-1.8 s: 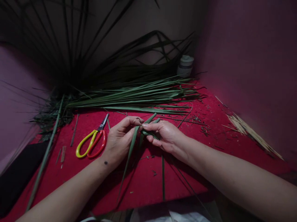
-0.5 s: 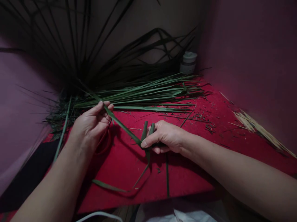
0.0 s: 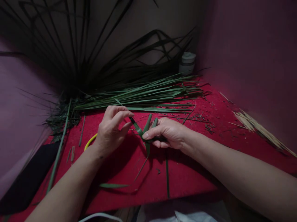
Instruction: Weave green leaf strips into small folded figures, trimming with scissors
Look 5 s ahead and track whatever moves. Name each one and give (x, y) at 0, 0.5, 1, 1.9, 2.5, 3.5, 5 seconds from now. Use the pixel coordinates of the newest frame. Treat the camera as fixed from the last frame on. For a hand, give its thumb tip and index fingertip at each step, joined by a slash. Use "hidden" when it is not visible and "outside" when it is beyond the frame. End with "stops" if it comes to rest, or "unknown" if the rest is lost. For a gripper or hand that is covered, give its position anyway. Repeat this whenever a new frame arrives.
folded green leaf figure: (146, 136) (149, 128) (150, 122) (148, 122) (147, 122) (148, 121) (151, 118)
left hand: (131, 122)/(135, 118) (104, 111)/(107, 103) (114, 114)/(114, 111) (144, 123)/(144, 125) (138, 123)/(135, 130) (140, 128)/(141, 131) (146, 130)/(143, 112)
right hand: (144, 139)/(147, 136) (145, 130)/(148, 129) (146, 123)/(149, 121) (144, 125)/(147, 128) (146, 123)/(152, 129) (145, 120)/(148, 121) (151, 120)/(153, 118)

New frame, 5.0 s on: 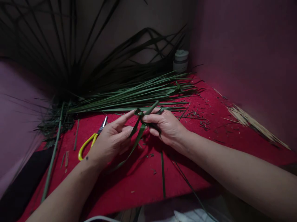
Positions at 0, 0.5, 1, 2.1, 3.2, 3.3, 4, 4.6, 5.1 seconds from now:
folded green leaf figure: (144, 118) (146, 117) (138, 122) (134, 127) (139, 125) (139, 126) (145, 115) (139, 127) (140, 126)
left hand: (139, 130)/(137, 112) (136, 127)/(139, 120) (129, 127)/(129, 121) (127, 133)/(129, 126) (131, 131)/(138, 123) (134, 132)/(137, 123) (134, 133)/(136, 114) (136, 126)/(138, 124) (138, 126)/(139, 123)
right hand: (144, 120)/(146, 118) (146, 114)/(156, 113) (138, 123)/(137, 120) (135, 130)/(139, 131) (138, 125)/(141, 125) (138, 124)/(142, 125) (145, 114)/(154, 114) (137, 128)/(140, 129) (140, 123)/(142, 125)

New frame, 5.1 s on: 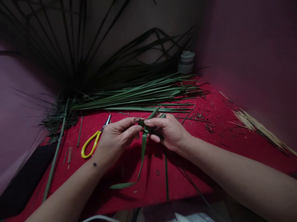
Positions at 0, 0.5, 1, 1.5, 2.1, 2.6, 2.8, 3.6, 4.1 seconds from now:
left hand: (143, 126)/(143, 123) (141, 123)/(138, 133) (145, 127)/(147, 120) (144, 131)/(149, 123) (145, 125)/(145, 136) (146, 127)/(147, 117) (145, 127)/(146, 117) (141, 137)/(140, 133) (142, 129)/(143, 128)
right hand: (146, 122)/(148, 125) (142, 125)/(146, 130) (144, 123)/(147, 126) (144, 120)/(148, 123) (142, 130)/(146, 130) (145, 125)/(149, 128) (145, 124)/(150, 127) (141, 130)/(142, 133) (142, 129)/(144, 132)

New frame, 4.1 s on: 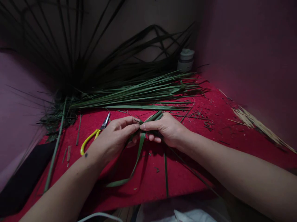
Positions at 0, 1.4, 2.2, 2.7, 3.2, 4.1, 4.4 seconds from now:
left hand: (142, 127)/(143, 126) (142, 126)/(139, 135) (137, 124)/(136, 129) (137, 125)/(132, 131) (131, 129)/(129, 134) (133, 124)/(132, 127) (132, 123)/(132, 124)
right hand: (141, 127)/(143, 130) (142, 124)/(147, 126) (139, 127)/(147, 131) (141, 131)/(146, 134) (142, 134)/(148, 137) (141, 133)/(149, 136) (142, 133)/(150, 135)

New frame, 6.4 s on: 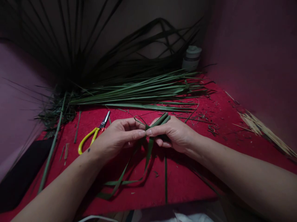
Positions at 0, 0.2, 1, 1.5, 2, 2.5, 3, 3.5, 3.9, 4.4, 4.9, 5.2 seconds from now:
folded green leaf figure: (150, 129) (150, 129) (151, 127) (155, 124) (153, 130) (150, 127) (150, 127) (151, 126) (154, 120) (153, 124) (149, 139) (149, 143)
left hand: (146, 132)/(145, 130) (148, 136)/(145, 136) (151, 137)/(149, 139) (147, 141)/(143, 143) (152, 130)/(148, 132) (146, 129)/(146, 132) (145, 133)/(148, 131) (150, 132)/(149, 127) (142, 129)/(146, 127) (151, 139)/(151, 140) (139, 129)/(142, 129) (137, 133)/(144, 134)
right hand: (147, 133)/(153, 135) (146, 131)/(150, 134) (149, 128)/(150, 129) (153, 123)/(156, 124) (150, 124)/(151, 127) (148, 133)/(153, 133) (147, 130)/(151, 132) (149, 125)/(154, 129) (153, 119)/(159, 122) (152, 126)/(156, 124) (149, 147)/(158, 142) (150, 155)/(151, 143)

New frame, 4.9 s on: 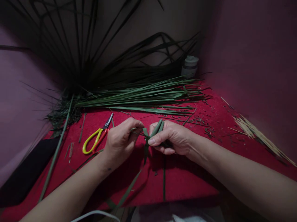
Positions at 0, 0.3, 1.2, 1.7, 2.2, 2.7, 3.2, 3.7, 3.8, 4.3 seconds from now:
folded green leaf figure: (149, 138) (149, 142) (153, 148) (153, 155) (155, 142) (156, 128) (157, 126) (157, 128) (157, 128) (156, 134)
left hand: (140, 130)/(143, 130) (138, 133)/(144, 134) (72, 107)/(79, 89) (146, 145)/(140, 155) (127, 127)/(132, 124) (117, 121)/(123, 119) (114, 116)/(115, 118) (114, 126)/(117, 126) (113, 123)/(116, 125) (119, 123)/(119, 126)
right hand: (149, 145)/(157, 141) (150, 152)/(151, 142) (152, 160)/(158, 151) (155, 168)/(158, 159) (153, 152)/(157, 146) (156, 135)/(162, 131) (157, 133)/(163, 130) (158, 135)/(164, 131) (159, 135)/(164, 131) (156, 142)/(162, 136)

